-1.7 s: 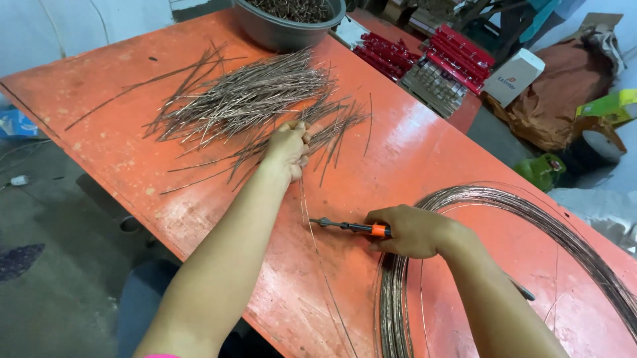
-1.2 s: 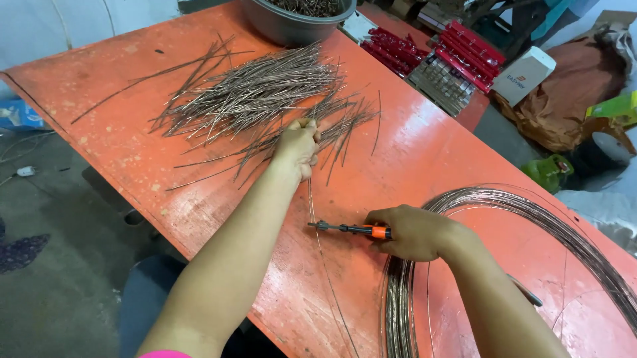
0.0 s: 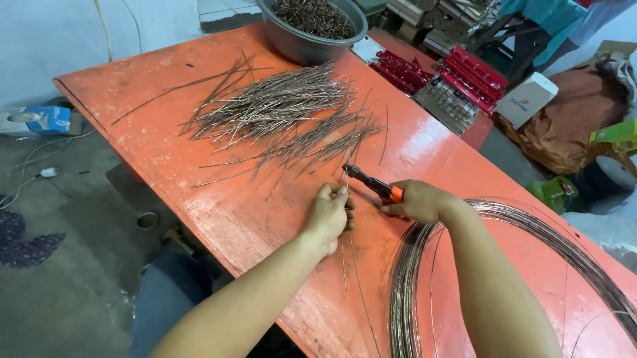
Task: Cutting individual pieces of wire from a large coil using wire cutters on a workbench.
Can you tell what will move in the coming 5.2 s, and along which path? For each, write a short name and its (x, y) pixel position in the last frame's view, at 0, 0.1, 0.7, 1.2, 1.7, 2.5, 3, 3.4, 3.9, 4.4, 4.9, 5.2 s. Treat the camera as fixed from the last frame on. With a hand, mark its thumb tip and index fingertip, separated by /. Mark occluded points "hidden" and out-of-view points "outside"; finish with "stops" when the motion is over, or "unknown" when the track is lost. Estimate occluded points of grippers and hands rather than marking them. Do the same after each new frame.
orange and black wire cutters: (381, 188) (381, 188) (381, 201) (378, 221) (378, 233) (370, 233) (368, 237) (365, 237) (365, 233) (365, 240) (376, 227) (378, 243)
long copper wire strand: (357, 276) (354, 278) (341, 285) (336, 263) (334, 266) (332, 267) (332, 268) hidden hidden hidden hidden hidden
short straight wire piece: (342, 239) (340, 238) (328, 217) (318, 182) (318, 187) (319, 185) (317, 182) (295, 176) (301, 190) (330, 188) (364, 187) (386, 186)
left hand: (343, 187)/(348, 190) (343, 187)/(348, 190) (328, 169)/(334, 171) (314, 135)/(321, 136) (315, 134)/(322, 137) (316, 136)/(323, 138) (315, 133)/(321, 136) (292, 121)/(299, 124) (321, 147)/(324, 151) (322, 145)/(323, 146) (352, 164)/(353, 169) (394, 186)/(391, 185)
right hand: (385, 214)/(390, 211) (385, 214)/(390, 210) (377, 224)/(390, 222) (383, 241)/(376, 224) (386, 249)/(381, 228) (371, 248)/(370, 234) (371, 258)/(376, 250) (365, 257)/(374, 251) (363, 254)/(378, 251) (366, 256)/(377, 249) (374, 245)/(392, 230) (361, 257)/(390, 229)

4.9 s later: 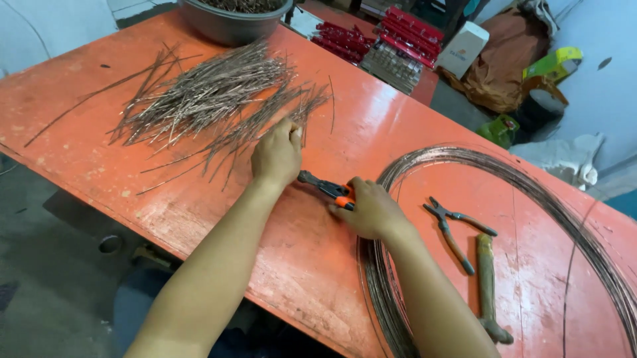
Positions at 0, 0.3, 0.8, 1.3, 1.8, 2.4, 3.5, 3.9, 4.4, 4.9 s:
orange and black wire cutters: (333, 190) (339, 205) (334, 202) stops
long copper wire strand: hidden hidden (554, 291) (514, 237) (458, 230) (408, 211) (406, 202) (403, 203) (357, 201) (369, 180)
short straight wire piece: (313, 154) (333, 148) (349, 170) hidden hidden hidden (354, 243) (338, 210) (319, 174) hidden
left hand: (296, 134)/(298, 139) (340, 146)/(338, 146) (355, 167)/(350, 173) (388, 168)/(385, 174) (453, 181)/(446, 188) (441, 156)/(440, 168) (419, 220)/(412, 220) (396, 215)/(394, 216) (353, 138)/(349, 152) (373, 191)/(371, 191)
right hand: (333, 207)/(349, 189) (324, 221)/(347, 189) (541, 195)/outside (474, 203)/(530, 221) (427, 214)/(465, 209) (395, 213)/(429, 211) (405, 161)/(402, 178) (390, 173)/(383, 175) (377, 268)/(389, 273) (384, 140)/(377, 148)

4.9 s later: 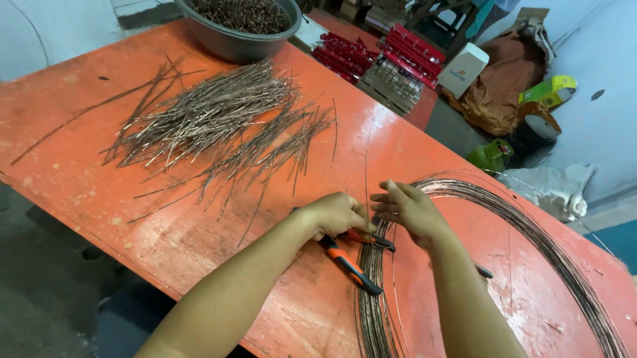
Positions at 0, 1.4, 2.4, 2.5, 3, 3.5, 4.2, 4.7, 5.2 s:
long copper wire strand: (369, 221) (343, 217) (327, 227) (327, 228) (307, 219) (309, 221) (303, 207) (304, 217) (297, 216)
small loose bunch of cut wires: (271, 146) (252, 129) hidden hidden hidden hidden hidden hidden hidden
left hand: (373, 233)/(370, 233) (276, 129)/(283, 134) (323, 184)/(322, 192) (330, 195)/(325, 197) (319, 154)/(321, 154) (317, 147)/(317, 152) (302, 131)/(304, 141) (292, 126)/(302, 129) (297, 126)/(314, 133)
right hand: (387, 182)/(379, 186) (344, 231)/(345, 226) (339, 300)/(360, 294) (340, 242)/(346, 250) (308, 283)/(319, 266) (297, 261)/(321, 259) (295, 229)/(306, 240) (306, 278)/(328, 270) (290, 245)/(312, 251)

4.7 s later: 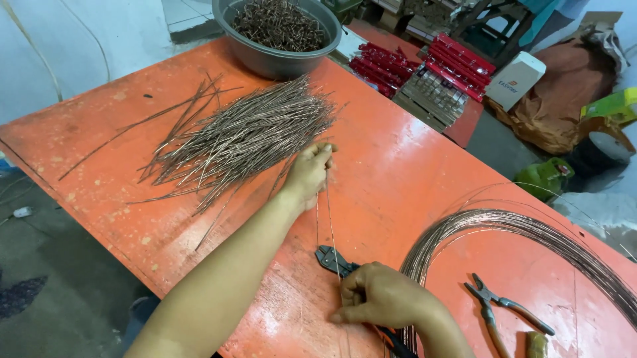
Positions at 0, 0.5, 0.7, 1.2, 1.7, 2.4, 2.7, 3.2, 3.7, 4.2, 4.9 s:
orange and black wire cutters: (355, 278) (355, 278) (355, 278) (358, 287) (368, 277) (366, 274) (361, 267) (356, 262) (354, 263) (383, 221) (378, 215)
long copper wire strand: (333, 249) (326, 246) (325, 247) (316, 258) (316, 267) (314, 271) (313, 272) (310, 272) (307, 274) (329, 275) (316, 282)
short straight wire piece: (317, 202) (319, 201) (315, 202) (317, 204) (317, 202) (315, 204) (314, 203) (314, 199) (314, 197) (308, 208) (311, 265)
left hand: (326, 147)/(337, 151) (332, 149)/(349, 156) (331, 147)/(347, 155) (327, 144)/(343, 153) (326, 149)/(343, 154) (324, 150)/(340, 156) (325, 149)/(341, 154) (325, 144)/(340, 149) (325, 142)/(342, 146) (322, 154)/(335, 160) (331, 208)/(346, 210)
right hand: (332, 320)/(356, 313) (317, 278)/(341, 289) (316, 279)/(341, 289) (349, 315)/(361, 271) (382, 303)/(382, 265) (384, 286)/(365, 260) (382, 280)/(363, 259) (371, 274)/(360, 257) (371, 282)/(366, 272) (391, 253)/(398, 243) (385, 242)/(393, 239)

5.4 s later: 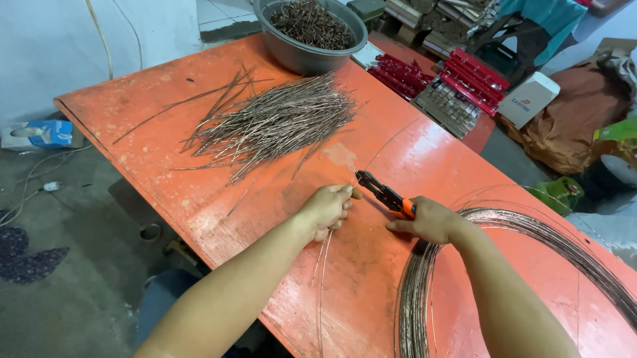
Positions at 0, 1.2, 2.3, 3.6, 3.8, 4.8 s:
orange and black wire cutters: (392, 199) (366, 253) (354, 249) (392, 193) (391, 192) (382, 223)
long copper wire strand: (323, 268) (301, 268) (307, 265) (340, 255) (332, 265) (314, 273)
short straight wire piece: (324, 239) (304, 200) (312, 195) (330, 234) (326, 234) (306, 201)
left hand: (349, 188)/(361, 194) (322, 153)/(334, 157) (320, 145)/(334, 146) (349, 184)/(362, 191) (348, 183)/(360, 191) (316, 158)/(328, 162)
right hand: (396, 230)/(413, 228) (379, 270)/(373, 256) (364, 264)/(365, 256) (390, 224)/(402, 223) (392, 221)/(405, 221) (390, 246)/(399, 239)

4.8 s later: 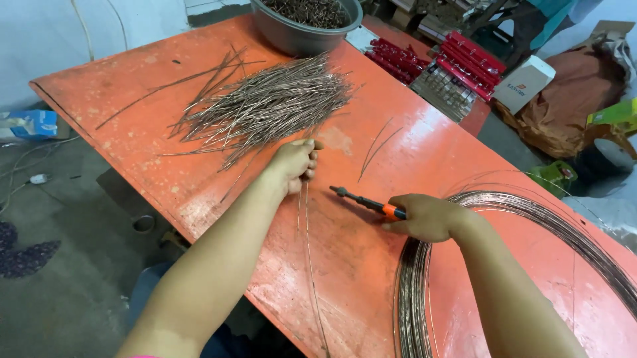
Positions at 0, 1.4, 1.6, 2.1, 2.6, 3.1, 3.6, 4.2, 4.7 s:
orange and black wire cutters: (378, 207) (360, 231) (380, 217) (399, 187) (391, 188) (392, 192) (400, 203) (394, 213) (383, 230)
long copper wire strand: (310, 259) (314, 254) (340, 251) (367, 252) (357, 261) (349, 270) (349, 277) (322, 261) (328, 268)
short straight wire piece: (301, 187) (307, 179) (296, 172) (340, 234) (340, 240) (336, 236) (327, 210) (304, 180) (308, 181)
left hand: (310, 142)/(322, 146) (305, 123)/(319, 125) (293, 121)/(305, 120) (354, 180)/(370, 186) (351, 187)/(367, 191) (348, 187)/(364, 194) (335, 161)/(350, 165) (307, 125)/(318, 124) (312, 130)/(320, 129)
right hand: (386, 230)/(395, 223) (372, 251)/(371, 239) (392, 238)/(391, 227) (402, 214)/(408, 211) (397, 215)/(408, 216) (401, 225)/(413, 221) (403, 229)/(414, 228) (399, 240)/(407, 230) (394, 252)/(395, 240)

